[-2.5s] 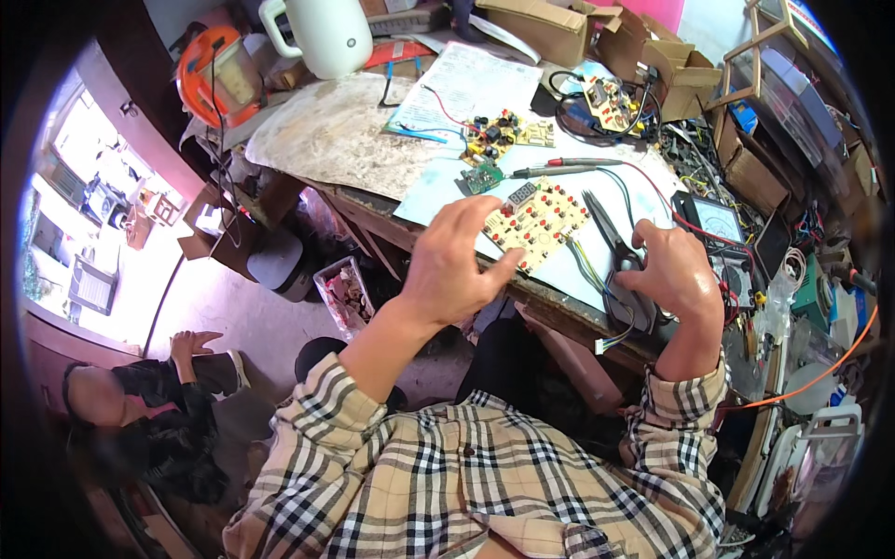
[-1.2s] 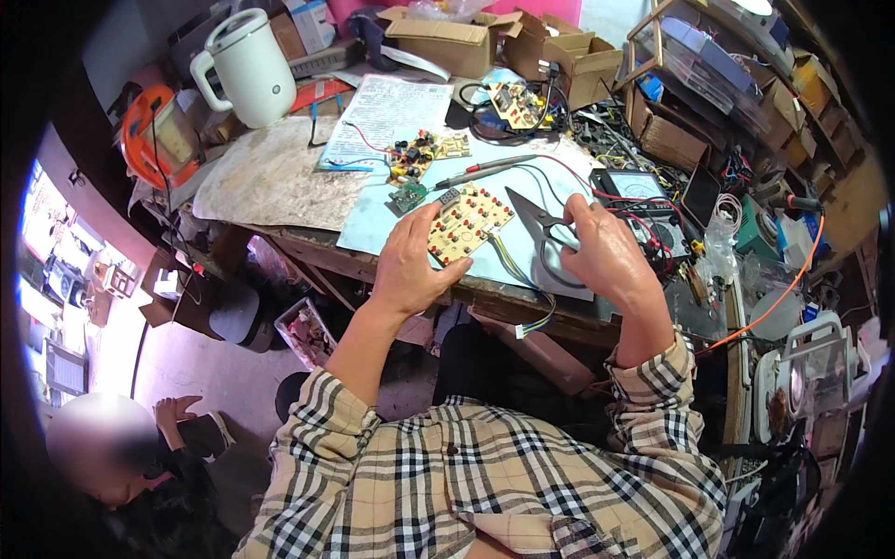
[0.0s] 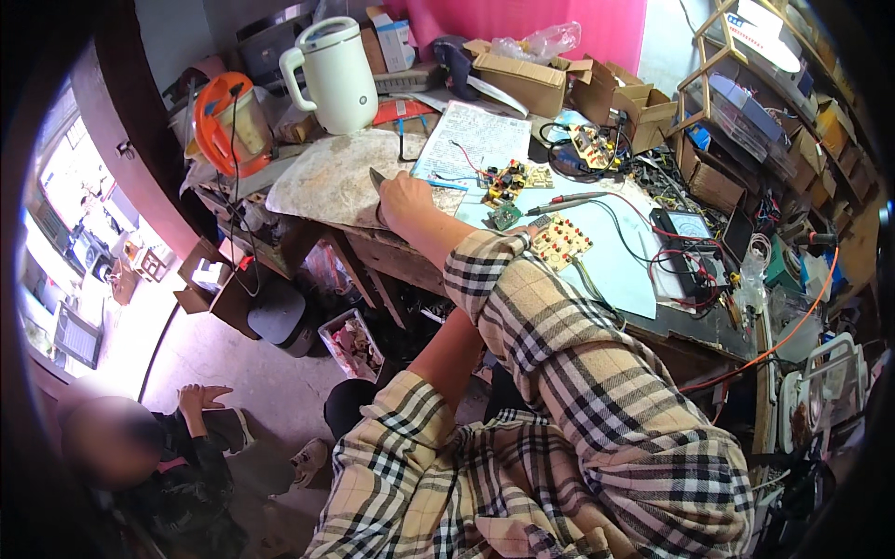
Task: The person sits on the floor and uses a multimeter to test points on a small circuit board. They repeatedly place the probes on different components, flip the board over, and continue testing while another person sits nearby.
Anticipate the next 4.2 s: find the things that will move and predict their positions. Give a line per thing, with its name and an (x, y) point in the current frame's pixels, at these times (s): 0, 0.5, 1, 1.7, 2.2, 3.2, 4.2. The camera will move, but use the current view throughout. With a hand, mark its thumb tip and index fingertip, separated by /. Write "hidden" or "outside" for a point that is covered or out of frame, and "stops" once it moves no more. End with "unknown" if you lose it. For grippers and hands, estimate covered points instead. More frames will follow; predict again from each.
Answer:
display circuit board with red LEDs and ribbon cable: (559, 242) (552, 246) (547, 248) (542, 246) (532, 250) (528, 229) (528, 229)
small power circuit board with red and blue wires: (503, 182) (503, 182) (498, 185) (544, 173) (562, 232) (553, 251) (549, 251)
left hand: (557, 282)/(531, 230) (552, 279)/(535, 227) (546, 280)/(530, 231) (538, 276)/(524, 230) (560, 275)/(534, 214) (548, 269)/(550, 235) (543, 268)/(537, 237)
right hand: (390, 200)/(393, 194) (466, 167)/(469, 163) (518, 187)/(520, 169) (563, 181)/(568, 168) (583, 247)/(593, 238) (589, 243)/(594, 236) (583, 248)/(585, 240)

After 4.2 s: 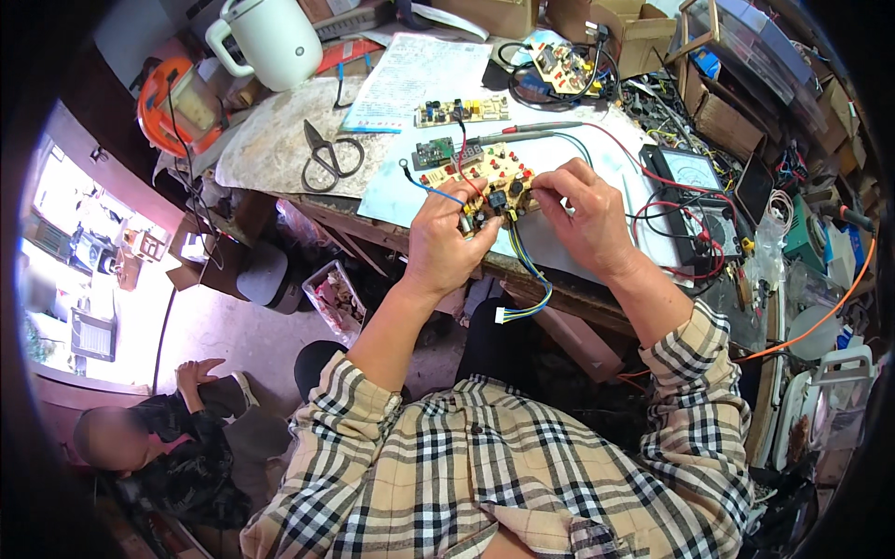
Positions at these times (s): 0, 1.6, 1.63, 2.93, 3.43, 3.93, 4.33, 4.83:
small power circuit board with red and blue wires: (498, 200) (498, 200) (498, 200) (499, 197) (486, 185) (476, 207) stops
pair of red and black multimeter probes: (519, 133) (519, 133) (519, 133) (511, 134) (541, 113) (534, 85) (519, 135) (513, 117)
left hand: (493, 221)/(483, 183) (491, 223)/(483, 185) (491, 222)/(483, 185) (505, 218)/(473, 163) (509, 197)/(426, 142) (505, 130)/(489, 103) (510, 122)/(525, 132) (537, 123)/(544, 148)
right hand: (542, 195)/(543, 186) (544, 186)/(546, 181) (546, 186)/(547, 181) (540, 138)/(538, 124) (572, 115)/(570, 108) (568, 85)/(561, 74) (547, 141)/(541, 133) (554, 92)/(524, 74)

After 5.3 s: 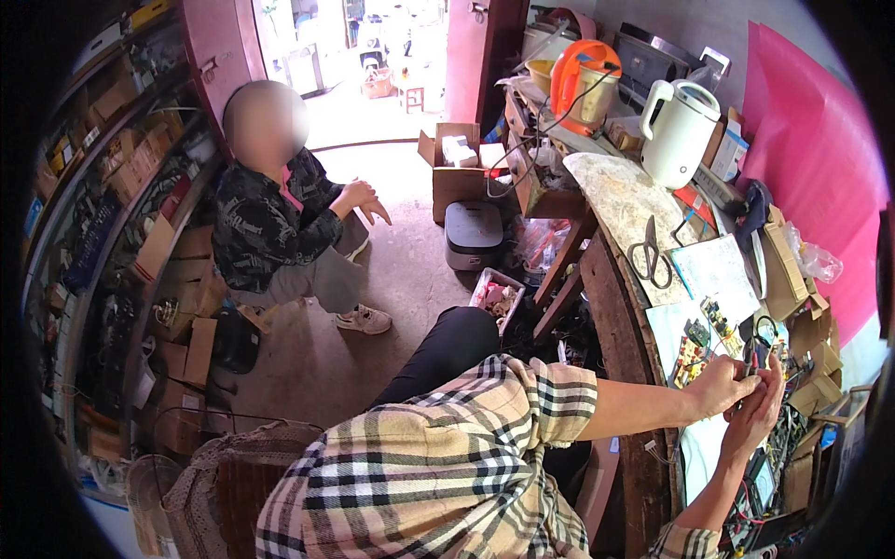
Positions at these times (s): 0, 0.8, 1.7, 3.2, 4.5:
small power circuit board with red and blue wires: (688, 373) (688, 373) (688, 373) (688, 373) (697, 391)
pair of red and black multimeter probes: (757, 368) (769, 383) (752, 355) (753, 416) (757, 410)
left hand: (757, 378)/(752, 393) (771, 355)/(772, 369) (743, 329)/(754, 345) (672, 366)/(675, 360) (677, 404)/(711, 371)
right hand: (767, 381)/(773, 358) (770, 399)/(763, 378) (770, 350)/(752, 334) (758, 401)/(747, 416) (775, 402)/(755, 402)

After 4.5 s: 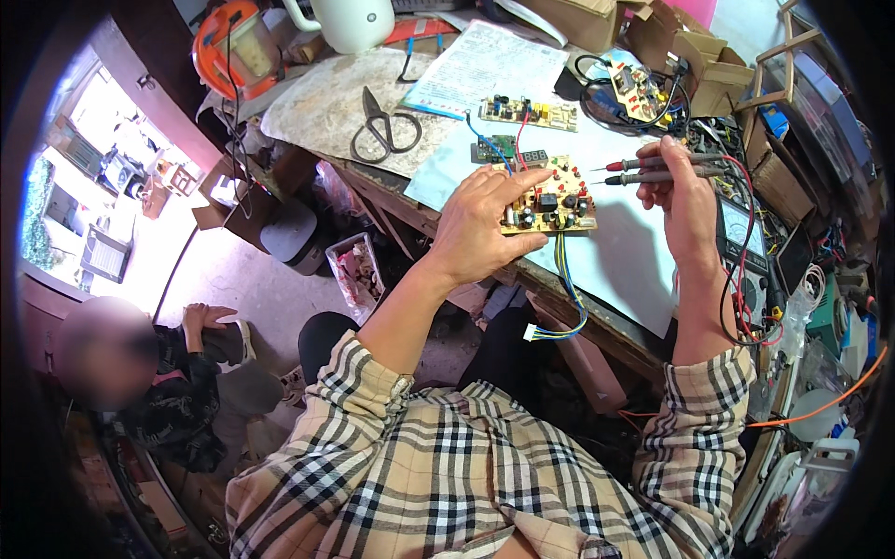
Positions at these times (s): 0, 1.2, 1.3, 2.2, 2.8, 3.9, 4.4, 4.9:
small power circuit board with red and blue wires: (548, 211) (549, 205) (550, 204) (501, 167) (495, 173) (524, 183) (512, 186) (512, 180)
pair of red and black multimeter probes: (652, 169) (658, 167) (659, 166) (666, 162) (568, 255) (581, 246) (567, 259) (603, 252)
left hand: (539, 240)/(545, 175) (550, 232)/(551, 170) (543, 233)/(548, 169) (505, 196)/(487, 137) (501, 198)/(464, 132) (508, 202)/(512, 131) (504, 206)/(499, 129) (513, 201)/(481, 120)
right hand: (670, 140)/(642, 157) (676, 140)/(658, 149) (676, 139)/(658, 149) (688, 138)/(656, 143) (553, 257)/(546, 232) (560, 242)/(557, 218) (543, 251)/(548, 230) (579, 240)/(568, 215)

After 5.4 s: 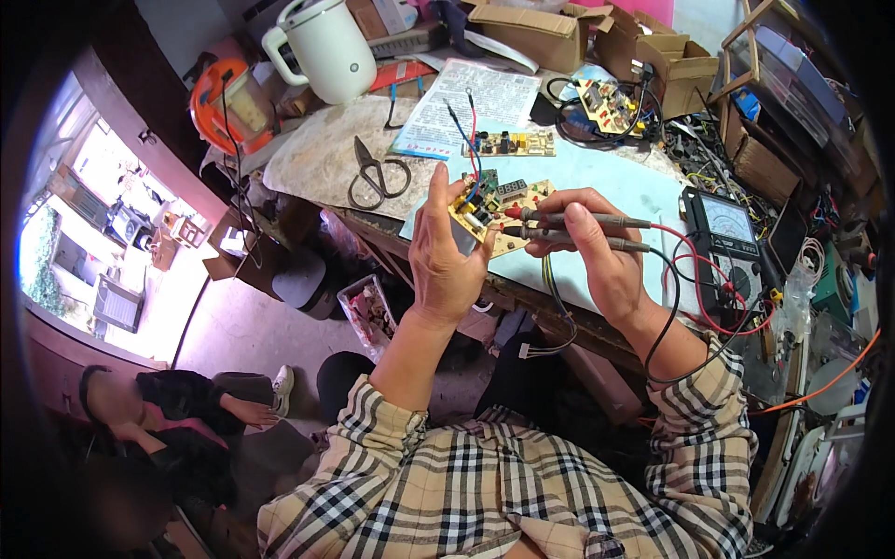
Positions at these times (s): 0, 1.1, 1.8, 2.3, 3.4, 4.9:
small power circuit board with red and blue wires: (477, 211) (479, 215) (478, 217) (476, 217) (470, 213) (498, 221)
pair of red and black multimeter probes: (573, 231) (564, 230) (563, 228) (561, 231) (572, 229) (561, 263)
left hand: (488, 233)/(438, 166) (489, 235)/(448, 172) (487, 239)/(448, 174) (488, 238)/(443, 173) (489, 233)/(448, 186) (498, 239)/(485, 170)
right hand: (576, 205)/(543, 211) (563, 206)/(535, 214) (562, 203)/(532, 212) (560, 213)/(530, 213) (571, 210)/(539, 211) (538, 256)/(532, 238)

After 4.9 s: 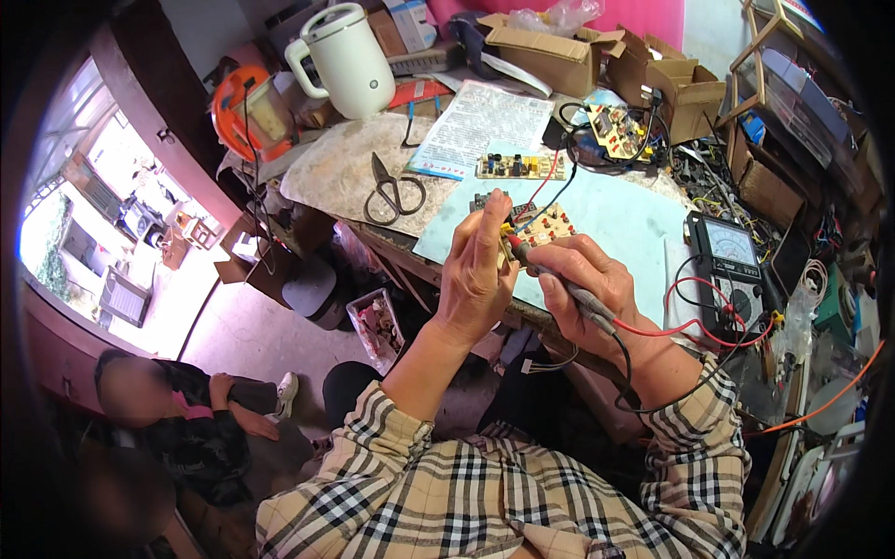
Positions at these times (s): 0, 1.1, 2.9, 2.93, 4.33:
small power circuit board with red and blue wires: (508, 240) (473, 217) (464, 249) (463, 249) (522, 229)
pair of red and black multimeter probes: (565, 282) (617, 187) (626, 213) (626, 212) (653, 198)
left hand: (507, 258)/(497, 192) (483, 228)/(437, 200) (478, 260)/(440, 227) (478, 260)/(440, 227) (533, 250)/(507, 209)
right hand: (543, 275)/(539, 258) (616, 186)/(611, 175) (605, 222)/(602, 228) (606, 220)/(603, 227) (636, 187)/(638, 199)

